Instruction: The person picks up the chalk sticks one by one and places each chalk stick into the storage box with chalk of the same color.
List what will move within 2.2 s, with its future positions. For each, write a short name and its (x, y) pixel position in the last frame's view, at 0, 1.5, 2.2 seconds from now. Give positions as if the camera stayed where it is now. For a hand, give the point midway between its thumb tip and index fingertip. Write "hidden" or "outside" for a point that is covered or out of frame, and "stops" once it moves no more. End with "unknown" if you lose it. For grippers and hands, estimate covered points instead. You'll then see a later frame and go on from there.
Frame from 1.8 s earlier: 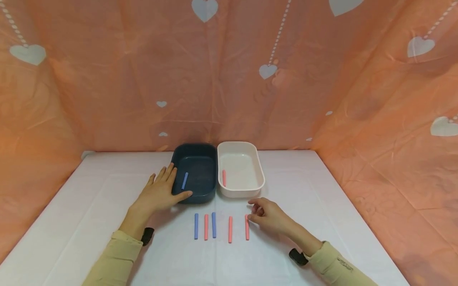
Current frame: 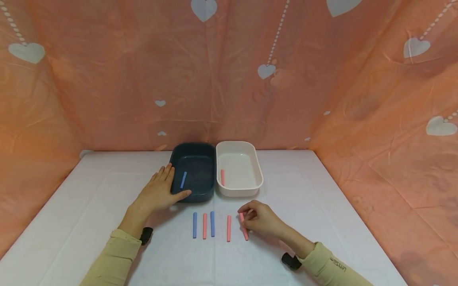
pink chalk stick: (244, 227) (238, 192) (235, 173)
right hand: (239, 220) (235, 184) (233, 166)

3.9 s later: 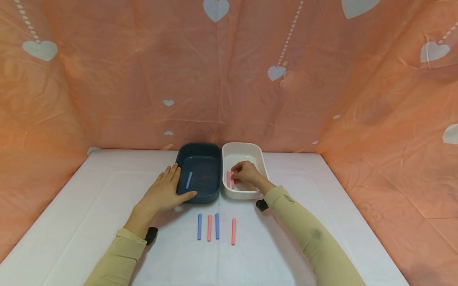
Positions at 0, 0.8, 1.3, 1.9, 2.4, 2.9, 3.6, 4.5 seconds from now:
right hand: (228, 174) (229, 172) (230, 172) (230, 190) (231, 211) (229, 220) (228, 225) (225, 225)

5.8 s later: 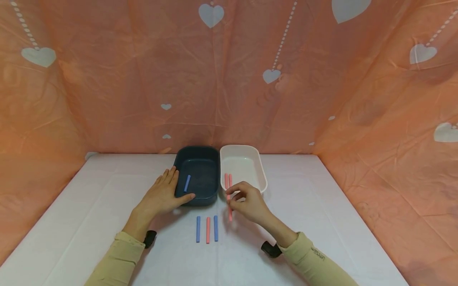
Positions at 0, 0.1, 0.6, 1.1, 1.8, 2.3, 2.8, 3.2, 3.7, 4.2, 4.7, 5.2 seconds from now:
pink chalk stick: (230, 208) (229, 204) (232, 188) (235, 181) (234, 180) (234, 182) stops
right hand: (225, 199) (226, 195) (228, 179) (231, 172) (230, 173) (231, 176) (230, 178) (229, 178) (230, 175) (228, 176) (220, 193) (214, 214)

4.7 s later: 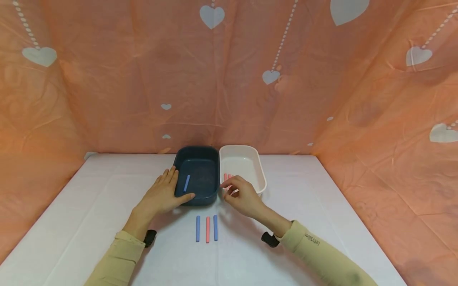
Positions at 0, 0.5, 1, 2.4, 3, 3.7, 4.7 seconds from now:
blue chalk stick: (215, 228) (215, 228) (215, 228) (215, 228) (216, 225) (212, 208) (196, 179)
right hand: (220, 192) (213, 213) (210, 221) (208, 224) (210, 221) (208, 202) (192, 171)

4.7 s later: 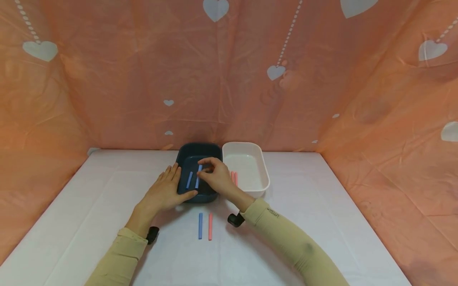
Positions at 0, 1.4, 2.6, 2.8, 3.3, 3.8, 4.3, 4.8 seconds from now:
right hand: (195, 169) (189, 174) (189, 170) (189, 170) (196, 172) (206, 183) (207, 207) (206, 222)

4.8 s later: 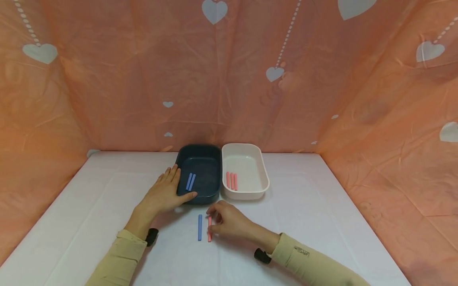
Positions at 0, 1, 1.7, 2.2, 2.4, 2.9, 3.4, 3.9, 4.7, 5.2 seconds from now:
pink chalk stick: (210, 229) (209, 229) (209, 229) (213, 225) (216, 219) (225, 204) (233, 194) (238, 186) (240, 179) (240, 181)
right hand: (205, 223) (203, 226) (202, 224) (207, 217) (210, 212) (221, 196) (229, 186) (235, 178) (236, 171) (236, 175)

